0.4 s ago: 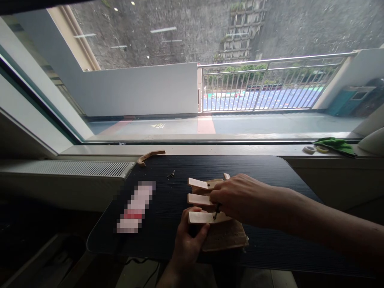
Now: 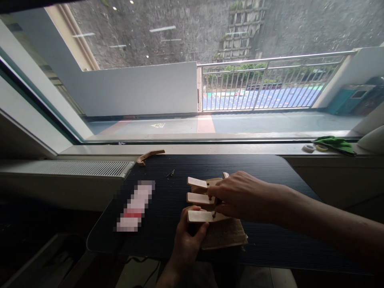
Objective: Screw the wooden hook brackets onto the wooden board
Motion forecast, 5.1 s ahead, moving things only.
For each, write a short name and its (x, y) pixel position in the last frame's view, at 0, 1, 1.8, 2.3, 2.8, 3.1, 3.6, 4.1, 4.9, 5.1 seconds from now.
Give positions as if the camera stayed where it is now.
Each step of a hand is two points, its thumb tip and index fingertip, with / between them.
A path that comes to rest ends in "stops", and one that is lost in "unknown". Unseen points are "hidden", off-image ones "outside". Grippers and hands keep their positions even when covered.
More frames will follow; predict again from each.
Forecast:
right hand: (218, 204)/(219, 203) (218, 204)/(216, 204) (225, 206)/(227, 206) (223, 200)/(223, 205) (228, 202)/(228, 206) (227, 202)/(223, 205) (226, 198)/(225, 202) (226, 200)/(224, 206) (222, 201)/(221, 203) (225, 207)/(216, 209)

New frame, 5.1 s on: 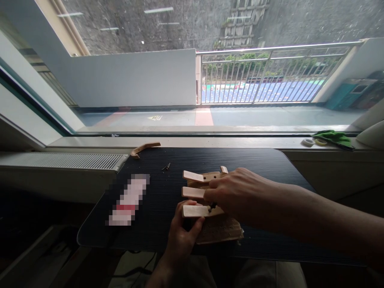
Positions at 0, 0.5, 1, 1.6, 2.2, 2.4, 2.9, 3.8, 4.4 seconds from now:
right hand: (221, 204)/(211, 206) (218, 198)/(215, 198) (214, 199)/(218, 204) (215, 200)/(215, 201) (218, 199)/(219, 206) (214, 198)/(217, 202) (216, 200)/(217, 204) (220, 199)/(218, 200) (220, 198)/(218, 203)

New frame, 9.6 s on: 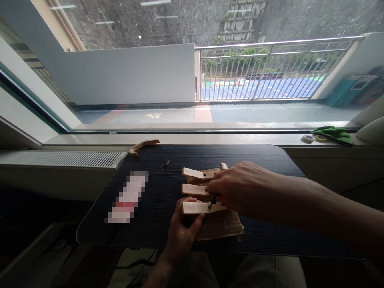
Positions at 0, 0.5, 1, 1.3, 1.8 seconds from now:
right hand: (224, 197)/(222, 202) (216, 193)/(217, 194) (214, 191)/(213, 194) (219, 198)/(217, 199) (211, 192)/(214, 194)

